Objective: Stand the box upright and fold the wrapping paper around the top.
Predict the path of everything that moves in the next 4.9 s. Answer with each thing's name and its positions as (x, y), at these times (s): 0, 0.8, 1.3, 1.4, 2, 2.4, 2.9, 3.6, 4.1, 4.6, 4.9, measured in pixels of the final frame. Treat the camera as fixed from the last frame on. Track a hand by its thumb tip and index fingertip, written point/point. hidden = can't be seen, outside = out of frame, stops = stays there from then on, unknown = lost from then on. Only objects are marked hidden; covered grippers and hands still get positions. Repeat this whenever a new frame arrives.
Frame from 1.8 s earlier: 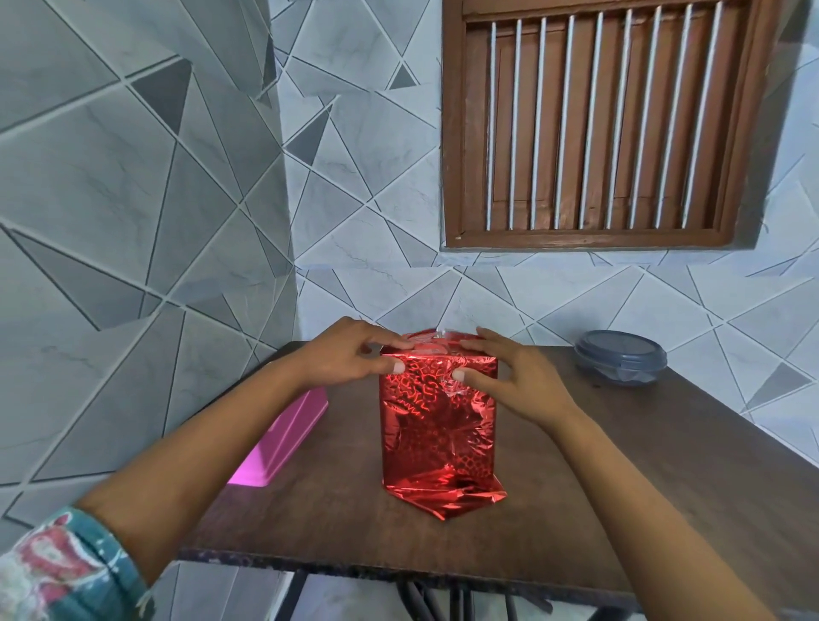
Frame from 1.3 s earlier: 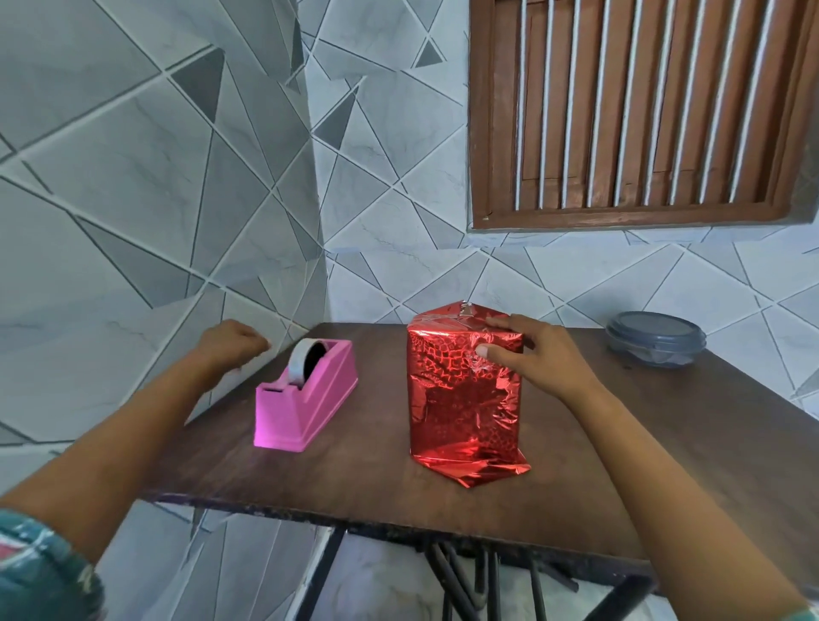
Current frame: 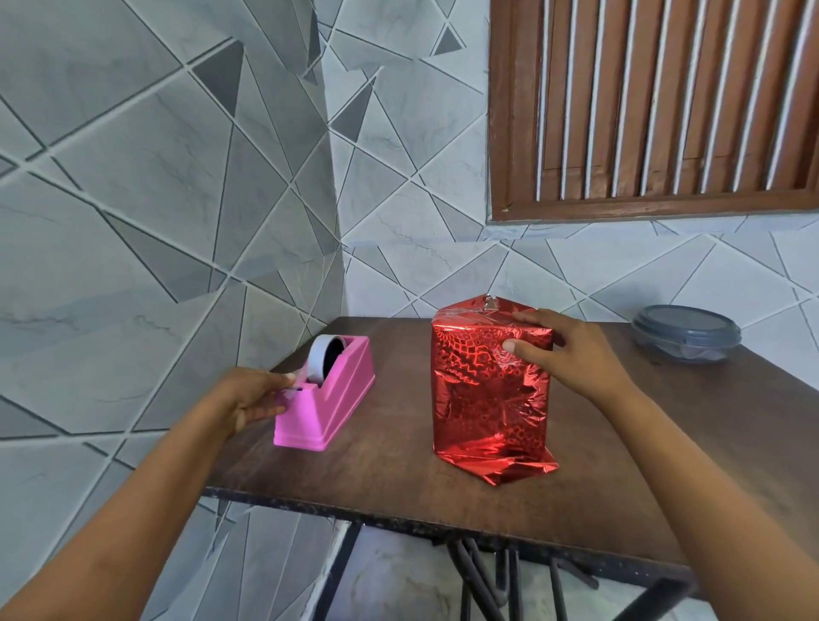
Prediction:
box wrapped in shiny red foil paper: (491, 391) (490, 390) (491, 390) (491, 392) (490, 395) (490, 396) (489, 396) (488, 392) (482, 387) (527, 397) (528, 398)
left hand: (293, 384)/(290, 388) (267, 370)/(272, 374) (478, 276)/(491, 271) (501, 289)/(512, 276) (508, 304)/(501, 285) (512, 315)/(508, 298) (515, 318)/(508, 307) (507, 304)/(481, 282) (444, 302)/(453, 316) (482, 344)/(493, 345) (481, 339)/(479, 282)
right hand: (504, 344)/(508, 312) (505, 344)/(507, 312) (503, 348)/(509, 315) (503, 348)/(510, 315) (508, 343)/(510, 308) (507, 343)/(509, 310) (505, 344)/(518, 292) (500, 343)/(525, 297) (501, 339)/(522, 316) (497, 278)/(513, 318) (482, 330)/(522, 289)

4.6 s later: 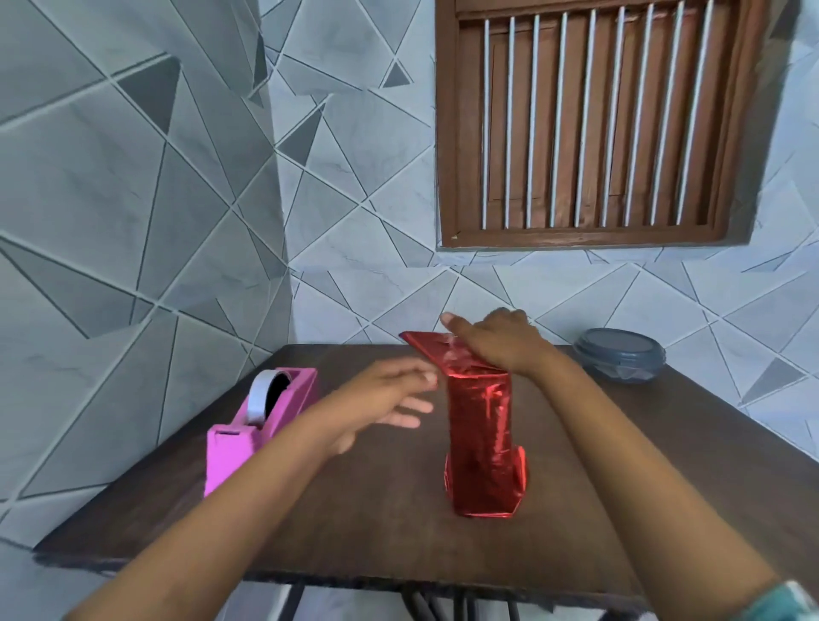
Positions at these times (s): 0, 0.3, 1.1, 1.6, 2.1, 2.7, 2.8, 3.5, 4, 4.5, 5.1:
box wrapped in shiny red foil paper: (480, 429) (481, 430) (474, 398) (466, 392) (459, 399) (457, 408) (457, 406) (456, 405) (456, 411) stops
left hand: (433, 378)/(444, 378) (433, 371)/(429, 311) (442, 371)/(449, 331) (423, 327)/(432, 329) (442, 328)/(442, 332) (412, 371)/(413, 350) (414, 364)/(414, 350) (415, 343)/(413, 350) (414, 348)/(412, 354) (418, 347)/(440, 332) (435, 346)/(455, 339)
right hand: (446, 310)/(464, 348) (433, 364)/(471, 319) (495, 361)/(491, 338) (495, 338)/(494, 357) (490, 339)/(489, 360) (492, 356)/(494, 351) (495, 352)/(497, 351) (487, 337)/(491, 347) (483, 344)/(488, 350) (480, 341)/(503, 341) (484, 338)/(492, 336)

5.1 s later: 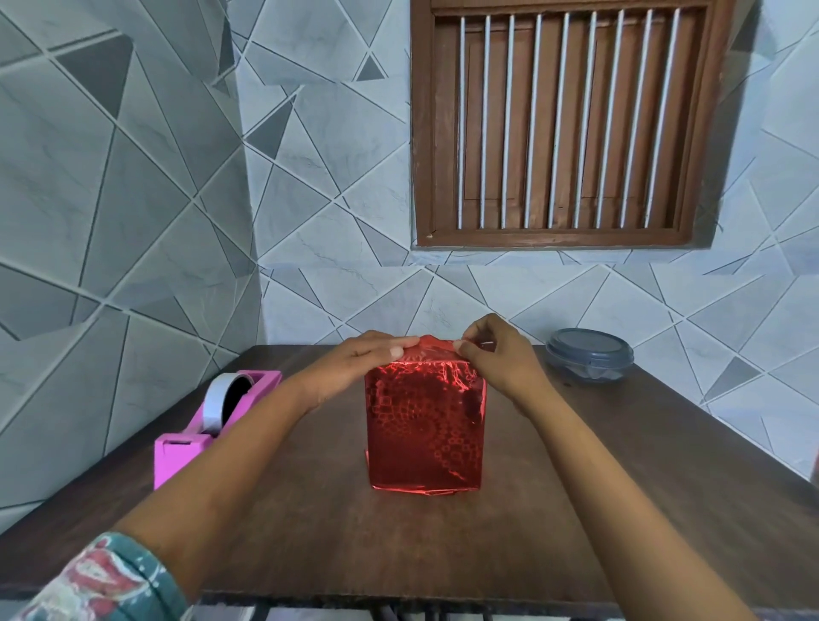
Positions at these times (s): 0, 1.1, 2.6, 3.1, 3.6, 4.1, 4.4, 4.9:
left hand: (403, 348)/(424, 340) (402, 384)/(417, 333) (174, 460)/(173, 459) (131, 428)/(124, 451) (421, 315)/(429, 293) (414, 340)/(417, 305) (412, 347)/(410, 309) (394, 345)/(377, 314)
right hand: (454, 340)/(463, 337) (395, 394)/(408, 342) (394, 397)/(407, 336) (394, 398)/(406, 336) (397, 395)/(410, 338) (396, 393)/(409, 334) (395, 393)/(413, 332) (394, 393)/(420, 330)

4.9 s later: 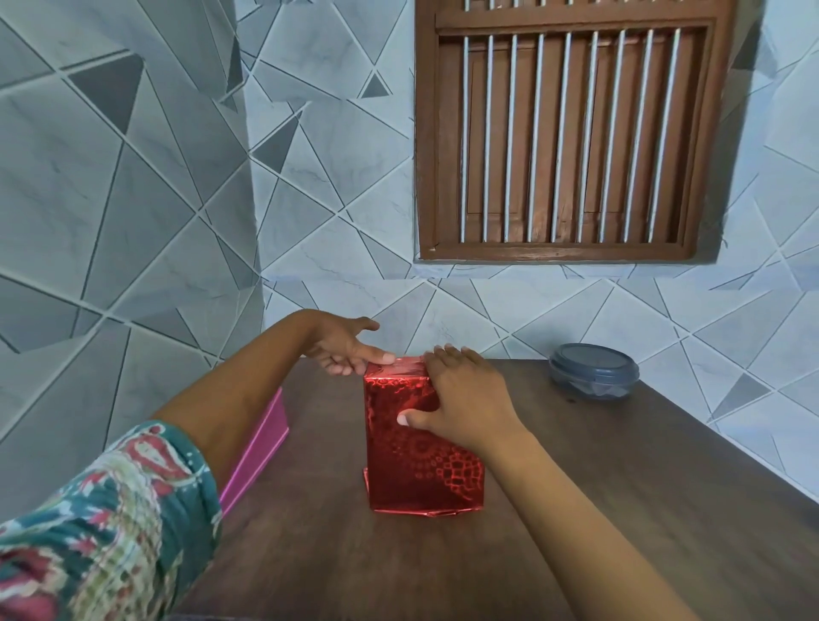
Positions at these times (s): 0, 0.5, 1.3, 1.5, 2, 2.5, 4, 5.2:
left hand: (395, 360)/(378, 328) (440, 358)/(424, 368) (398, 324)/(395, 340) (395, 362)/(392, 367) (401, 363)/(398, 358) (341, 340)/(339, 349) (176, 472)/(171, 473) (442, 342)/(447, 302)
right hand: (394, 410)/(421, 346) (400, 410)/(444, 312) (422, 383)/(467, 322) (416, 381)/(467, 321) (470, 333)/(477, 337) (449, 363)/(461, 370) stops

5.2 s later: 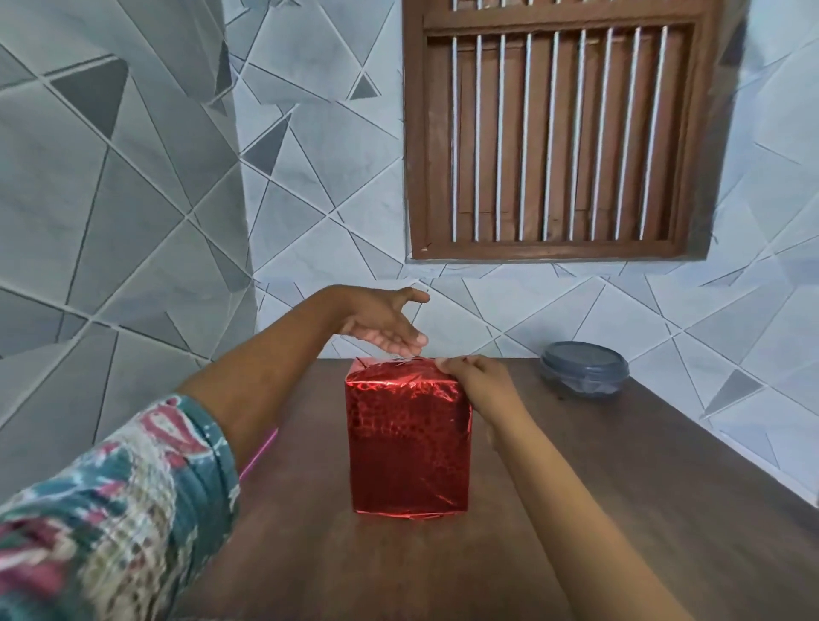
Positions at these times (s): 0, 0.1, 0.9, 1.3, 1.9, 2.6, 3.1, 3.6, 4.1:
box wrapped in shiny red foil paper: (408, 438) (408, 438) (409, 435) (409, 436) (408, 436) (409, 437) (399, 402) (398, 388) (402, 419)
left hand: (425, 342)/(432, 302) (423, 342)/(440, 302) (428, 358)/(429, 336) (416, 335)/(412, 337) (398, 358)/(397, 360) (350, 358)/(332, 394) (338, 403)/(350, 394) (362, 440)/(345, 404) (364, 460)/(343, 404)
right hand: (434, 360)/(442, 369) (436, 359)/(443, 369) (437, 362)/(442, 369) (434, 359)/(441, 370) (437, 359)/(446, 367) (452, 350)/(455, 374) (447, 385)/(431, 393) (426, 443)/(453, 379) (429, 455)/(457, 403)

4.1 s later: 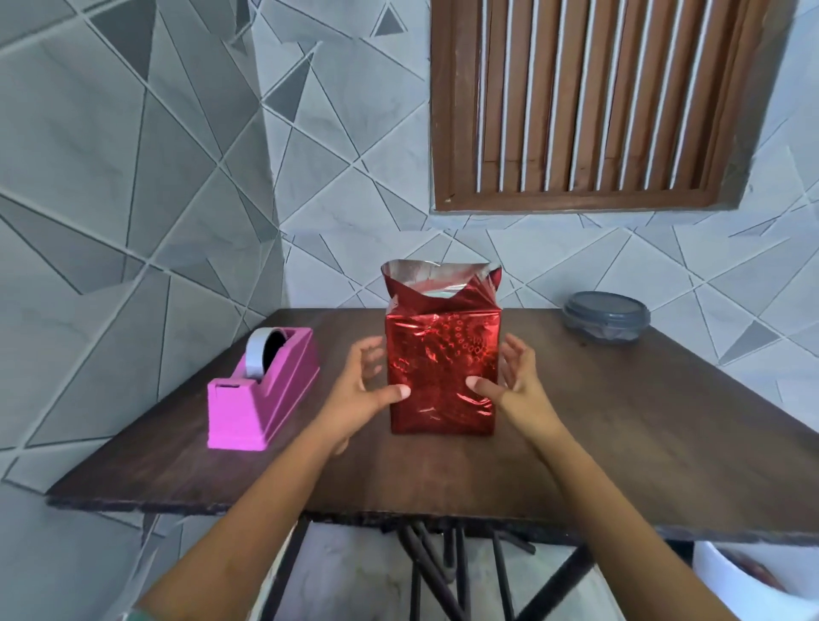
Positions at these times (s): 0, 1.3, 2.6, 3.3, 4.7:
left hand: (410, 388)/(388, 339) (429, 364)/(405, 314) (355, 227)/(390, 226) (380, 311)/(398, 292) (409, 329)/(404, 294)
right hand: (468, 385)/(492, 340) (424, 248)/(432, 260) (508, 251)/(489, 239) (405, 262)/(419, 254) (501, 280)/(465, 301)

